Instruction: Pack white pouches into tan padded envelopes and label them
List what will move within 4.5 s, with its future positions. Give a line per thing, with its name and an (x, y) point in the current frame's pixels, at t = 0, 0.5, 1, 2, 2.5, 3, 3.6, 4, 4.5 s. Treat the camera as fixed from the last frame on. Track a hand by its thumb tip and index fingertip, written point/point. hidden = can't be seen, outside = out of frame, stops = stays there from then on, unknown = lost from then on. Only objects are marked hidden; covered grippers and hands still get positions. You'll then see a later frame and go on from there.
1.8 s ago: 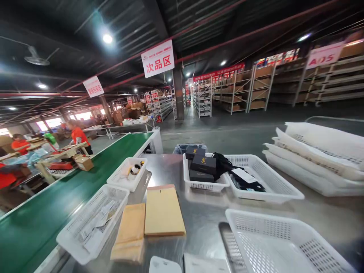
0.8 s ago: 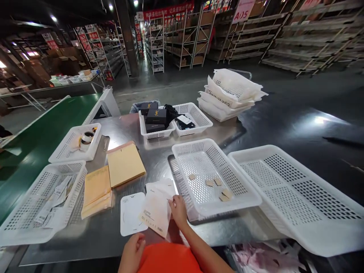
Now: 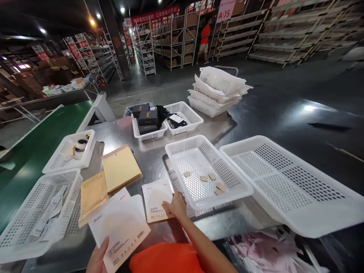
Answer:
white pouch bunch: (121, 230) (130, 226) (128, 235) (134, 219) (147, 222) (149, 222) (166, 209) (175, 212) (148, 206)
white pouch: (158, 199) (160, 200) (162, 199) (171, 195) hidden hidden hidden hidden hidden
left hand: (114, 235)/(113, 227) (123, 228)/(121, 223) (122, 235)/(121, 231) (122, 217)/(124, 216) unknown
right hand: (166, 202)/(173, 191) (175, 197)/(173, 201) unknown

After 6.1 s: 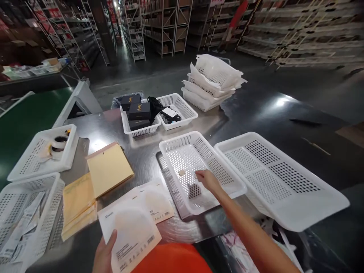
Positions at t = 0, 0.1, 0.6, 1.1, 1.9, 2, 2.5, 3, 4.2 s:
white pouch bunch: (130, 230) (134, 228) (141, 214) (145, 207) (150, 212) (149, 214) (169, 209) (237, 245) (221, 256)
small tan packet: hidden hidden (149, 221) (151, 216) (157, 214) (157, 214) (177, 214) (238, 260) (219, 268)
white perforated basket: (199, 170) (199, 170) (199, 170) (199, 170) (199, 170) (199, 170) (199, 170) hidden (214, 168)
left hand: (117, 226)/(116, 222) (123, 223)/(121, 217) (138, 220)/(132, 211) (142, 221)/(142, 225) (146, 218)/(150, 225) (148, 217)/(152, 225) (177, 222)/(177, 225) unknown
right hand: (197, 176)/(193, 177) (189, 182)/(183, 178) (155, 221)/(155, 212) (154, 213)/(155, 217) (158, 212)/(159, 219) (158, 221)/(158, 220) (172, 230)/(176, 216) (230, 260)/(233, 257) outside

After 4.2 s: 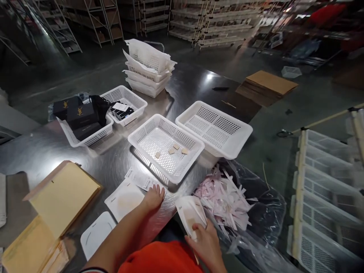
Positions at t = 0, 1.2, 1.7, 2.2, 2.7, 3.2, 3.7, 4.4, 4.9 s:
white pouch bunch: (191, 215) (194, 218) (179, 200) (161, 194) (166, 195) (163, 199) (145, 213) (116, 235) (115, 253)
small tan packet: (192, 224) (196, 228) (183, 210) (166, 200) (170, 202) (167, 204) hidden hidden hidden
white shipping label strip: (142, 180) (155, 184) (122, 215) (88, 259) outside outside hidden outside outside
left hand: (159, 195)/(163, 189) (157, 190)/(162, 175) (113, 192)/(117, 183) (43, 239)/(87, 195) (7, 268)/(81, 201) outside/(38, 228) outside outside (39, 266)/(42, 265)
right hand: (189, 236)/(193, 231) (192, 238)/(196, 232) (181, 220)/(184, 214) (167, 212)/(168, 204) (169, 214)/(171, 206) (167, 217)/(169, 210) unknown

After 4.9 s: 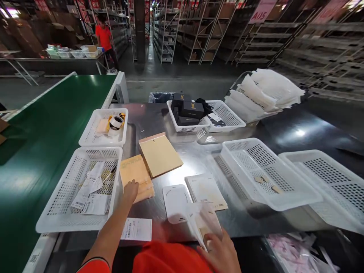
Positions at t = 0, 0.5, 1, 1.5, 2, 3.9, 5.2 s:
white pouch bunch: (204, 221) (220, 208) (213, 214) (226, 202) (198, 208) (188, 213) (200, 209)
tan padded envelope: (134, 172) (134, 173) (133, 171) (135, 172) (160, 192) (161, 200) (181, 182)
left hand: (138, 186)/(137, 187) (138, 186)/(137, 186) (133, 182)/(132, 184) (138, 185)/(135, 189) (170, 206)/(171, 206) (175, 210)/(176, 210) (187, 201)/(187, 197)
right hand: (200, 244)/(205, 239) (220, 227)/(223, 223) (213, 234)/(217, 230) (233, 221)/(235, 216) (209, 228)/(208, 224) (198, 221)/(198, 223) (203, 204)/(209, 208)

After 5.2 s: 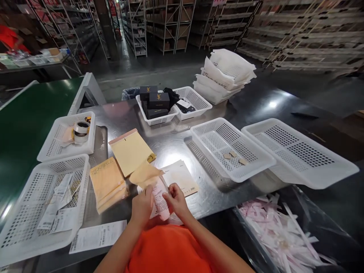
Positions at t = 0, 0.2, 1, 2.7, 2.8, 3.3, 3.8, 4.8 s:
tan padded envelope: (146, 176) (136, 188) (140, 215) (156, 219) (156, 220) (157, 214) (155, 223) (175, 158)
left hand: (149, 194)/(151, 190) (154, 193)/(157, 189) (152, 195)/(153, 203) (163, 203)/(166, 202) (158, 204)/(163, 201) (156, 207)/(159, 208) (159, 212)/(166, 217) (154, 203)/(154, 205)
right hand: (163, 193)/(170, 195) (159, 196)/(158, 193) (166, 231)/(144, 206) unknown

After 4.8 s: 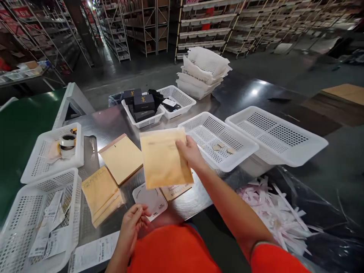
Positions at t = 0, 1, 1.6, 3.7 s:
tan padded envelope: (166, 158) (165, 145) stops
white pouch bunch: (179, 190) (155, 202) (145, 210) (172, 191)
white pouch: hidden (161, 196) (179, 175) hidden
left hand: (145, 207)/(147, 209) (151, 199)/(151, 197) (135, 207)/(137, 205) (145, 209)/(135, 206)
right hand: (177, 138)/(178, 138) (173, 185)/(174, 189) (187, 177)/(187, 180) (171, 197)/(177, 193)

